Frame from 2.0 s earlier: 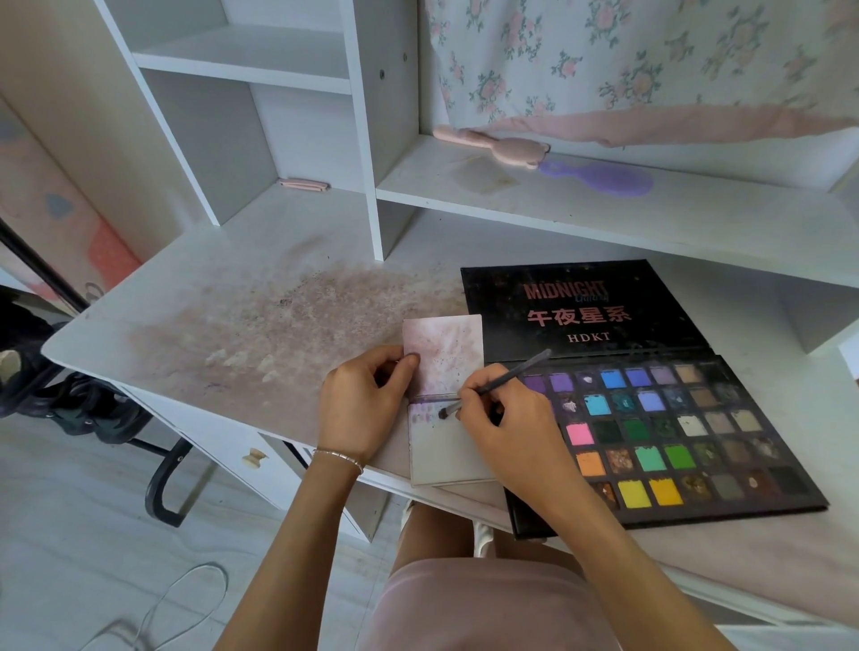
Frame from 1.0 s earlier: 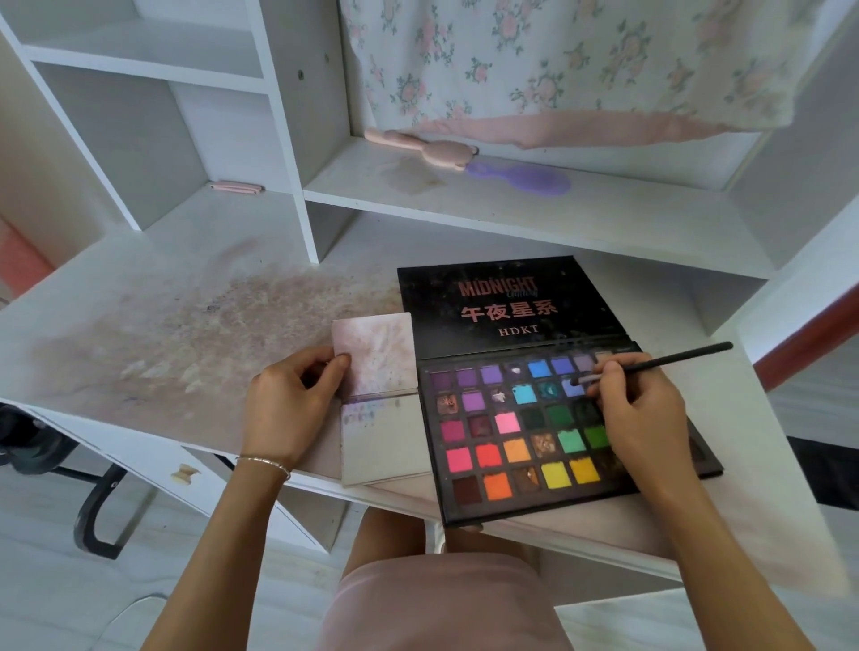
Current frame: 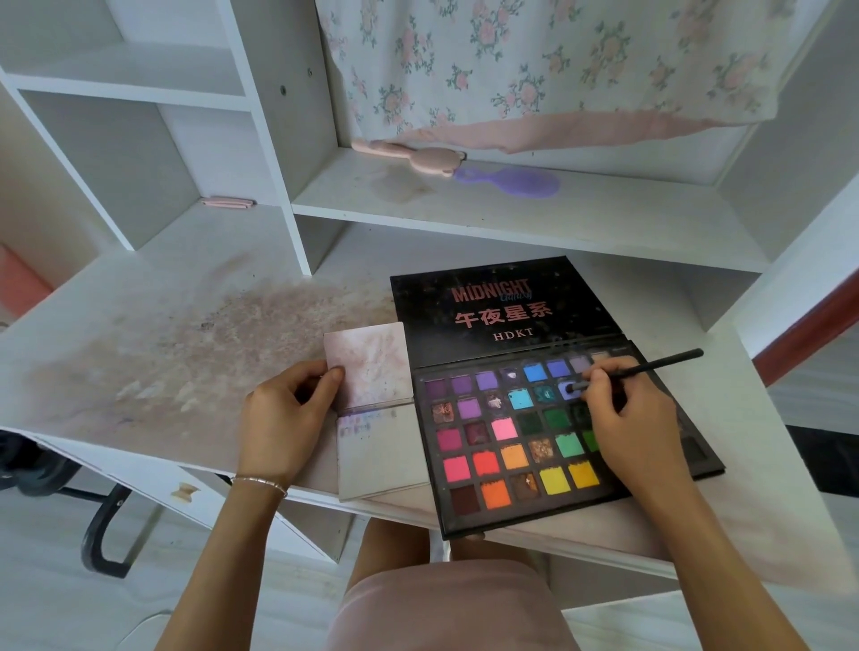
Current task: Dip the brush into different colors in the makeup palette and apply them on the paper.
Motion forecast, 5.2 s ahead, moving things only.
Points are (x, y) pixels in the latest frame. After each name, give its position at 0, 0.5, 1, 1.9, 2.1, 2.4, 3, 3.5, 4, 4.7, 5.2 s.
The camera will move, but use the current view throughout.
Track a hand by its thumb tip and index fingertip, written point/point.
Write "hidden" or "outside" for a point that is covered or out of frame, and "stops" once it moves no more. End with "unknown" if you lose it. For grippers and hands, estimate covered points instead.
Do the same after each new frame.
black makeup brush: (636, 369) (622, 370) (448, 379) (426, 391) (425, 390) (424, 389) (423, 391) (423, 391) (489, 368) (688, 372) (670, 378)
right hand: (589, 368)/(581, 382) (566, 371)/(556, 383) (408, 386)/(403, 402) (387, 401)/(388, 409) (387, 401)/(387, 409) (387, 400)/(387, 409) (387, 401)/(386, 411) (386, 400)/(385, 410) (441, 371)/(426, 379) (633, 358)/(623, 359) (617, 371)/(610, 368)

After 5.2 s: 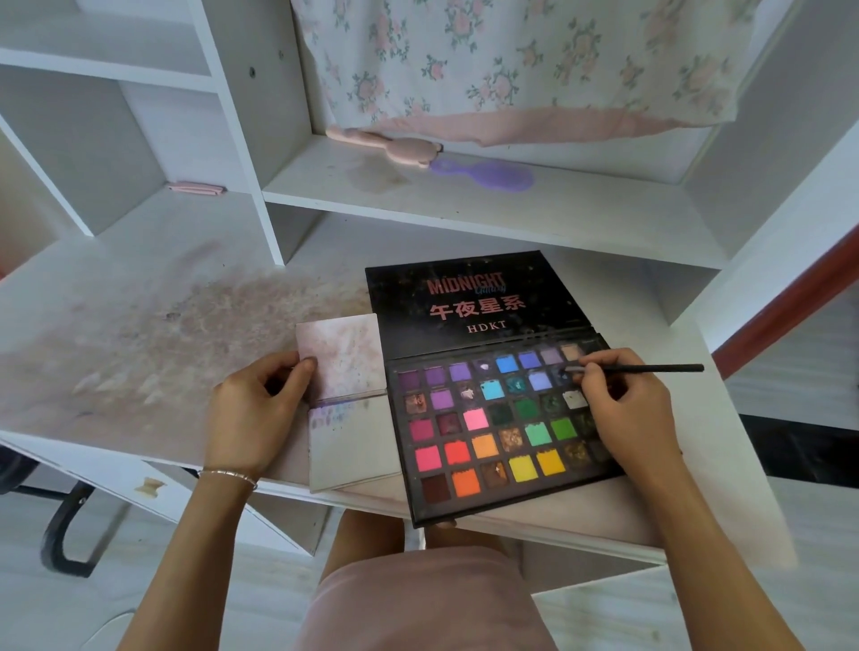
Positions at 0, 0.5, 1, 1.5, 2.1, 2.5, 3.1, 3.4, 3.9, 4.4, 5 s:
black makeup brush: (634, 369) (629, 366) (636, 367) (612, 377) (404, 385) (401, 387) (402, 385) (402, 387) (402, 386) (495, 359) (646, 371)
right hand: (585, 362)/(579, 360) (581, 364)/(576, 362) (587, 362)/(581, 360) (560, 372)/(553, 372) (368, 394)/(361, 399) (361, 400)/(356, 403) (360, 400)/(356, 405) (361, 400)/(358, 405) (364, 400)/(360, 408) (448, 356)/(430, 355) (596, 355)/(587, 351)

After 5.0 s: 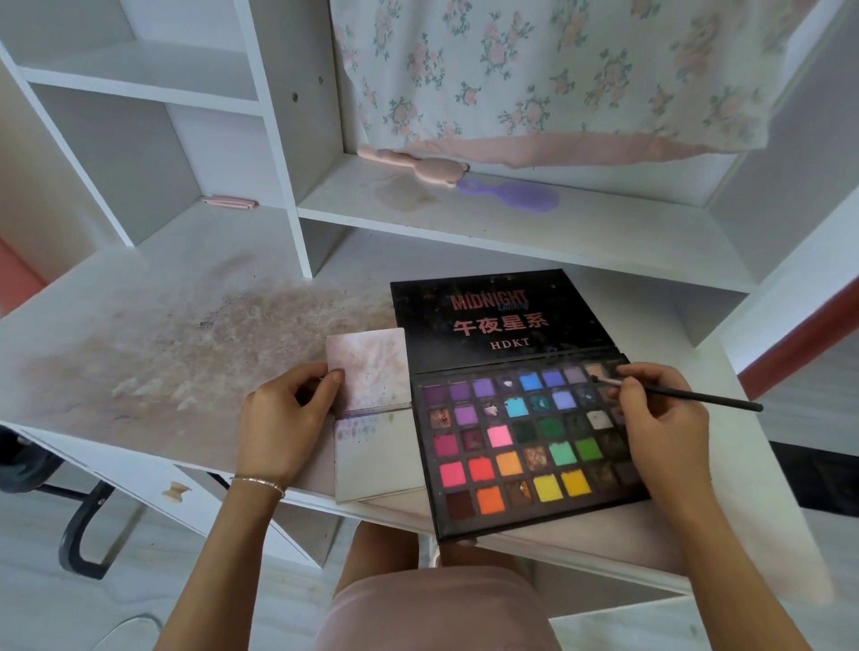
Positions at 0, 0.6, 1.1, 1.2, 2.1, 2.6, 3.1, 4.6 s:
black makeup brush: (676, 393) (662, 400) (661, 401) (658, 401) (509, 400) (438, 401) (436, 404) (703, 397)
right hand: (624, 376)/(616, 371) (613, 390)/(606, 385) (613, 391)/(606, 384) (611, 392)/(603, 385) (462, 404)/(457, 405) (403, 410)/(395, 412) (400, 415)/(392, 415) (645, 380)/(634, 371)

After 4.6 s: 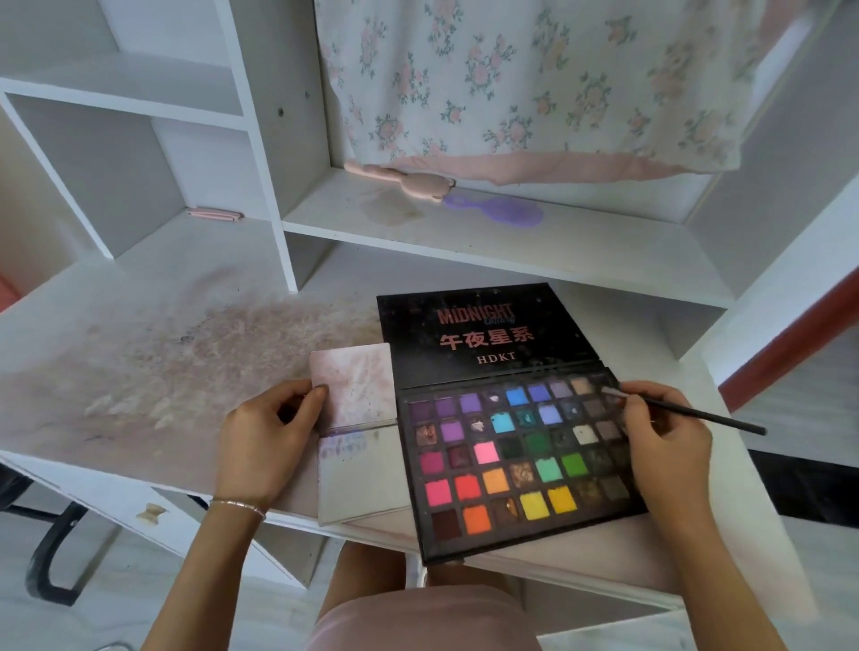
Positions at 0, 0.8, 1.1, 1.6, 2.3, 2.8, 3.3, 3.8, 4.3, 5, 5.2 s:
black makeup brush: (685, 411) (665, 409) (664, 410) (617, 410) (430, 415) (428, 417) (429, 419) (428, 418) (426, 417) (560, 397) (639, 402)
right hand: (628, 394)/(617, 385) (620, 405)/(613, 401) (619, 405)/(612, 400) (560, 405)/(556, 405) (392, 424)/(387, 428) (390, 425)/(387, 425) (390, 426)/(387, 427) (393, 428)/(387, 427) (390, 425)/(387, 427) (509, 396)/(500, 392) (587, 391)/(581, 387)

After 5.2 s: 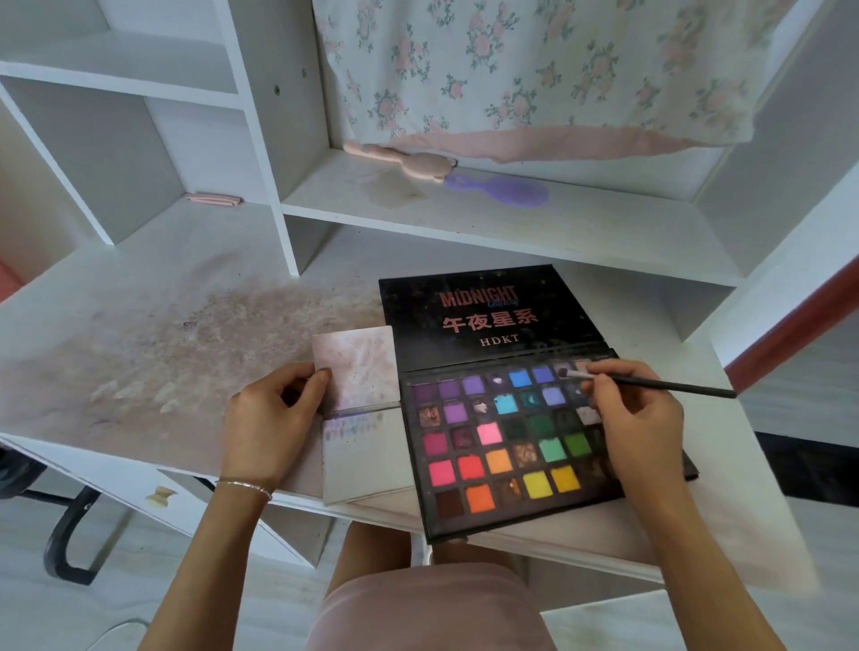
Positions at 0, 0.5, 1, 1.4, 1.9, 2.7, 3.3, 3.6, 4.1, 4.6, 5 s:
black makeup brush: (647, 383) (696, 386) (687, 386) (689, 387) (568, 394) (435, 400) (436, 398) (437, 398) (437, 398) (497, 385) (530, 411)
right hand: (594, 373)/(588, 369) (652, 377)/(643, 372) (643, 381)/(636, 377) (646, 379)/(639, 375) (520, 392)/(512, 394) (401, 408)/(397, 411) (398, 407)/(396, 414) (400, 408)/(398, 415) (401, 408)/(397, 414) (452, 388)/(444, 389) (483, 408)/(469, 414)

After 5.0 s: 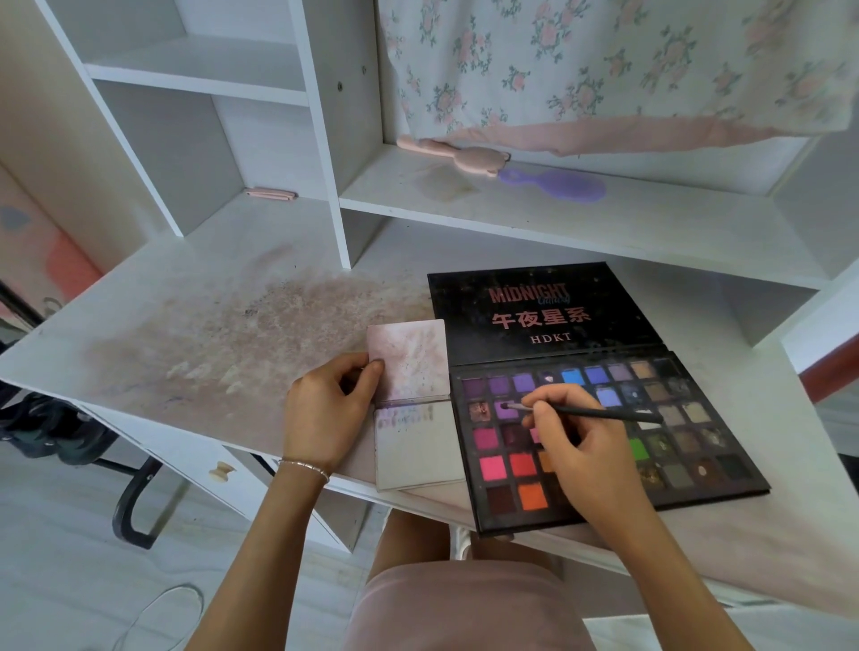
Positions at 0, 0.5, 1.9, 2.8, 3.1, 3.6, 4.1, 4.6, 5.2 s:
black makeup brush: (584, 411) (561, 406) (543, 412) (453, 406) (434, 411) (434, 410) (436, 411) (436, 411) (458, 399)
right hand: (533, 406)/(520, 411) (515, 414)/(507, 427) (497, 424)/(492, 438) (416, 415)/(409, 411) (405, 419)/(396, 417) (403, 422)/(395, 421) (403, 423)/(395, 423) (405, 423)/(397, 423) (428, 401)/(411, 393)

